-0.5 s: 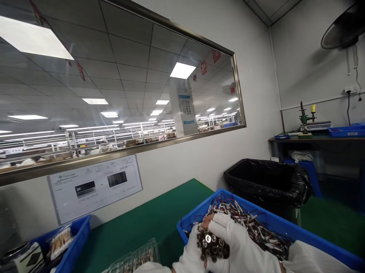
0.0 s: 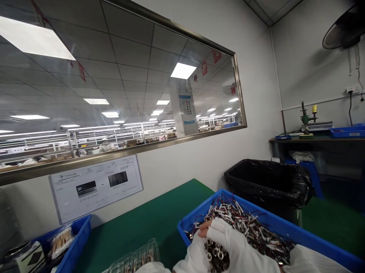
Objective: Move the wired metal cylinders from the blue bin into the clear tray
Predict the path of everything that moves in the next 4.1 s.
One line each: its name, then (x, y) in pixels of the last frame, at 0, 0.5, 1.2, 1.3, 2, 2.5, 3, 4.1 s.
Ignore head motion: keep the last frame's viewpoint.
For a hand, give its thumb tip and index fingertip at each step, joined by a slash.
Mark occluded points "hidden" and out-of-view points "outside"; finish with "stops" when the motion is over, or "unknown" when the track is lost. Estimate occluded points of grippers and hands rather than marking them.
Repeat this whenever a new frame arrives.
large bundle of wired metal cylinders: (216, 253) (219, 251) (218, 242) (216, 242) (212, 227) (219, 233) (220, 237) (223, 240)
right hand: (203, 237)/(198, 233) (208, 246)/(199, 232) (209, 266)/(202, 241) (209, 263)/(200, 236) (213, 222)/(213, 204) (218, 226)/(213, 213) (218, 221)/(217, 222) (220, 228)/(213, 225)

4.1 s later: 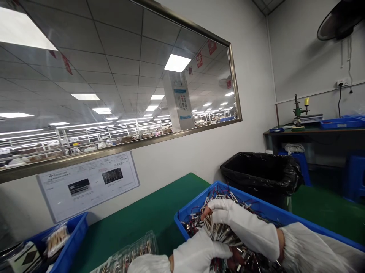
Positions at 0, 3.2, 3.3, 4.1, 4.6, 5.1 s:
large bundle of wired metal cylinders: (217, 229) (201, 214) (198, 217) outside outside outside
small bunch of wired metal cylinders: hidden hidden hidden (168, 253) (112, 269) (129, 260)
right hand: (213, 218)/(207, 216) (214, 213)/(215, 209) (211, 218)/(212, 214) (165, 248)/(162, 246) outside (130, 266)/(126, 260)

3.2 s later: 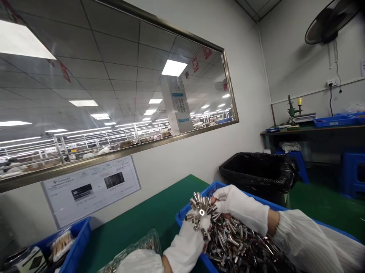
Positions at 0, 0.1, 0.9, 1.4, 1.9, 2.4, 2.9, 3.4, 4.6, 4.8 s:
large bundle of wired metal cylinders: (201, 211) (198, 213) outside outside outside outside outside outside outside outside
small bunch of wired metal cylinders: hidden hidden (171, 246) (119, 265) (135, 257) (135, 257) outside (119, 272) hidden hidden
right hand: (212, 209)/(213, 206) (209, 213)/(210, 210) (168, 242)/(166, 240) outside/(113, 272) (136, 262)/(132, 257) (134, 269)/(131, 256) outside outside outside outside/(97, 272)

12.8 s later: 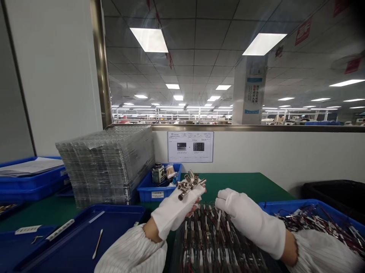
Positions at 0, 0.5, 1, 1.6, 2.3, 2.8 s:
large bundle of wired metal cylinders: (190, 184) (191, 184) (193, 186) (207, 205) (203, 199) (197, 193)
small bunch of wired metal cylinders: (218, 209) (213, 211) (218, 219) hidden hidden hidden
small bunch of wired metal cylinders: hidden hidden hidden (222, 202) (225, 192) (240, 180)
left hand: (205, 186)/(202, 190) (209, 187)/(205, 191) (209, 190)/(210, 190) (228, 216)/(230, 231) (223, 204)/(228, 214) (216, 197)/(219, 205)
right hand: (223, 204)/(223, 214) (214, 210)/(215, 216) (221, 218)/(217, 222) (223, 208)/(218, 202) (225, 193)/(225, 189) (245, 177)/(243, 175)

